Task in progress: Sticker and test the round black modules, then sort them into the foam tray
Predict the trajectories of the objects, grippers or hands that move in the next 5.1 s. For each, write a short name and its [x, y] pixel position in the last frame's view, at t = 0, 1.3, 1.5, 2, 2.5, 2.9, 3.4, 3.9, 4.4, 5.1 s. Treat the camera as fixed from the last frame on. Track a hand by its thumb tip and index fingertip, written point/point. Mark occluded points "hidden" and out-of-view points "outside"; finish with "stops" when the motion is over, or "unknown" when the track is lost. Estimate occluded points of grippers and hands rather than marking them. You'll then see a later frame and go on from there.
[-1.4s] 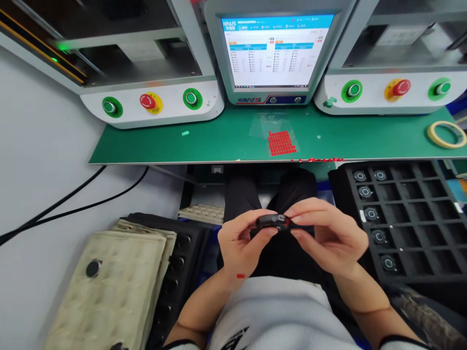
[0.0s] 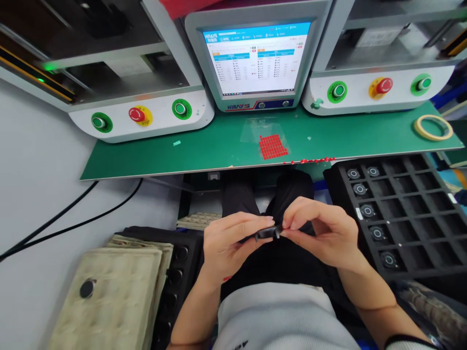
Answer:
round black watch module: [269, 232] [264, 246] [260, 245] [258, 247] [258, 252] [251, 249] [228, 226] [230, 214] [239, 205] [319, 207]
small red sticker: hidden [286, 243] [287, 243] [291, 244] [295, 244] hidden hidden hidden [234, 252] [278, 238]
left hand: [271, 238]/[275, 225] [272, 252]/[278, 235] [271, 252]/[277, 236] [270, 253]/[276, 237] [263, 250]/[271, 244] [261, 251]/[267, 241] [241, 219]/[239, 208] [247, 208]/[241, 197] [249, 198]/[248, 190] [298, 206]/[294, 200]
right hand: [283, 232]/[291, 233] [288, 244]/[317, 247] [286, 249]/[299, 244] [286, 248]/[302, 261] [287, 247]/[325, 263] [283, 244]/[298, 257] unknown

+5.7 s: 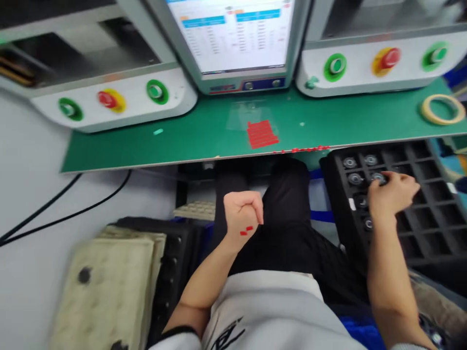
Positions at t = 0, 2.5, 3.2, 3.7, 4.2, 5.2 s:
round black watch module: [378, 180] hidden [347, 195] stops
round black watch module: hidden outside [181, 262] [200, 257] [214, 276] [236, 250]
small red sticker: [250, 228] hidden hidden [218, 224] [222, 234] [241, 259]
left hand: [255, 213]/[260, 226] outside [208, 281]/[197, 234] [230, 264]/[194, 259] [214, 300]/[237, 246] [249, 265]/[230, 233]
right hand: [367, 177]/[376, 178] [244, 233]/[264, 245] [223, 255]/[248, 252] [215, 249]/[237, 220] [235, 267]/[234, 240] [239, 258]/[263, 252]

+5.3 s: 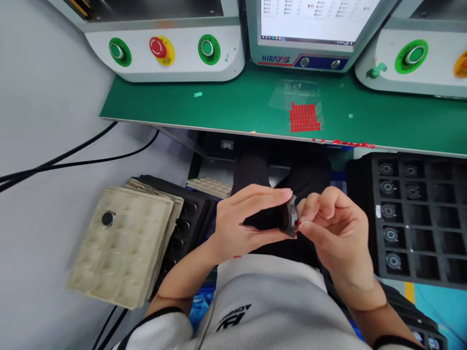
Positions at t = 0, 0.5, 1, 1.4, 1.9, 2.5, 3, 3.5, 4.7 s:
round black watch module: [291, 217] [288, 216] [249, 220] [232, 211] [245, 202] [251, 200] [236, 207] hidden hidden
round silver-rimmed watch module: [108, 218] [108, 218] [108, 218] [108, 218] [106, 217] [87, 225] [75, 342] [120, 310] hidden
empty beige plastic tray: [120, 245] [120, 245] [120, 245] [120, 245] [120, 245] [120, 245] [120, 245] [136, 236] [237, 190]
small red sticker: [298, 225] [273, 224] [252, 224] [228, 210] [242, 201] [247, 199] hidden hidden hidden
left hand: [297, 237]/[297, 196] [292, 233]/[296, 201] [262, 243]/[253, 199] [222, 232]/[213, 196] [112, 219]/[108, 218] [99, 212]/[98, 221] [77, 307]/[71, 340] [97, 302]/[108, 298] [178, 249]/[177, 227]
right hand: [296, 224]/[326, 221] [290, 224]/[317, 216] [247, 226]/[247, 195] [224, 210]/[229, 195] [239, 201]/[245, 191] [244, 198]/[251, 190] [229, 206]/[233, 199] [160, 201]/[170, 196] [259, 185]/[263, 178]

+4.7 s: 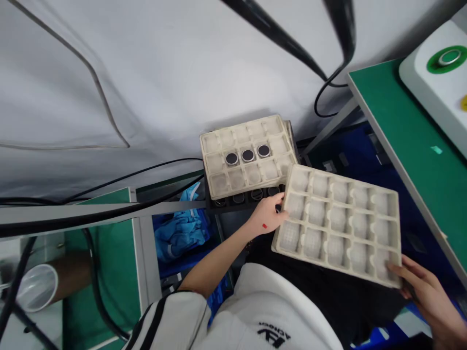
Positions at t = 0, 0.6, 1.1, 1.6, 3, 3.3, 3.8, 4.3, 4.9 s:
round silver-rimmed watch module: hidden hidden hidden hidden hidden [219, 176] [278, 167] [254, 177] [247, 207]
empty beige plastic tray: [338, 226] [245, 154] [244, 157] [246, 138] [246, 142] [262, 157] [304, 174] [287, 171] [285, 185]
beige tray with three modules: [248, 156] hidden hidden [266, 142] [273, 149] [275, 160] [327, 178] [308, 175] [306, 191]
left hand: [286, 214]/[295, 198] [206, 163]/[205, 164] unknown
right hand: [385, 264]/[387, 260] [299, 165]/[295, 163] [296, 165]/[294, 165] [303, 151]/[309, 153] [303, 153]/[313, 158] [314, 175]/[319, 177] [356, 215]/[348, 212] [343, 208]/[335, 205] [352, 218]/[343, 213]

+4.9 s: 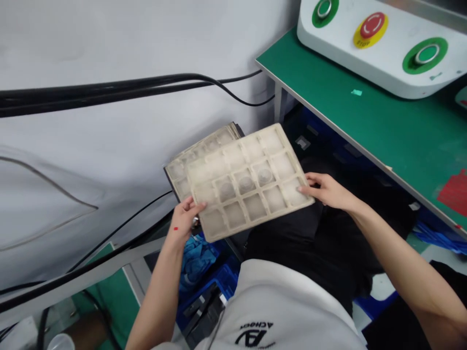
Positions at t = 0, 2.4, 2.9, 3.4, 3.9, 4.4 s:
round silver-rimmed watch module: [195, 221] [173, 201] [171, 204] hidden hidden hidden
empty beige plastic tray: [247, 182] [302, 205] [308, 205] [284, 202] [257, 195] [237, 180]
beige tray with three modules: [247, 184] [302, 206] [308, 206] [284, 203] [257, 196] [236, 182]
beige tray with four gold-rimmed modules: [201, 160] [213, 169] [207, 169] [199, 162] [188, 154] [185, 153]
left hand: [212, 204]/[208, 198] [178, 182]/[183, 184] [178, 188]/[179, 187] [172, 197]/[171, 187] [165, 198]/[163, 189] [164, 199]/[162, 189]
right hand: [298, 189]/[298, 187] [350, 226]/[338, 206] [356, 225]/[346, 209] [332, 207]/[320, 194] [300, 194]/[290, 184] [264, 174]/[259, 166]

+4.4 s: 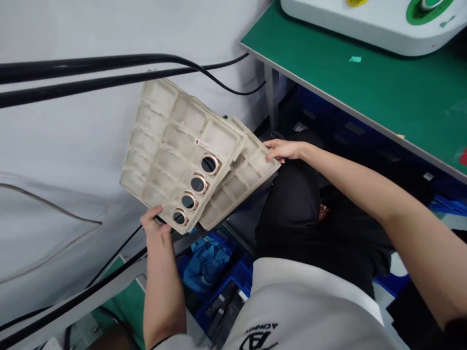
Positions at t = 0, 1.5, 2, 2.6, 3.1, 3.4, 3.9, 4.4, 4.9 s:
round black watch module: hidden hidden [428, 211] outside [452, 140] [439, 128] [432, 131] [442, 121] [442, 121]
round silver-rimmed watch module: hidden hidden [421, 167] outside outside outside [286, 150] [269, 154] [259, 156]
beige tray with four gold-rimmed modules: [179, 154] [217, 171] [215, 167] stops
small red sticker: hidden hidden [432, 219] outside [446, 136] [430, 128] [424, 132] [435, 119] [435, 119]
left hand: [164, 205]/[161, 195] [177, 190]/[179, 198] [347, 168]/[345, 172] [455, 161]/[440, 149] [418, 136]/[396, 144] [400, 107]/[380, 133] [275, 158]/[268, 169] [255, 170]/[253, 169] [257, 171]/[255, 157]
right hand: [265, 164]/[258, 156] [295, 165]/[294, 165] [431, 185]/[403, 189] outside [445, 142]/[439, 127] [433, 131]/[428, 115] [423, 132]/[427, 117] [335, 135]/[327, 126] [434, 150]/[428, 142]

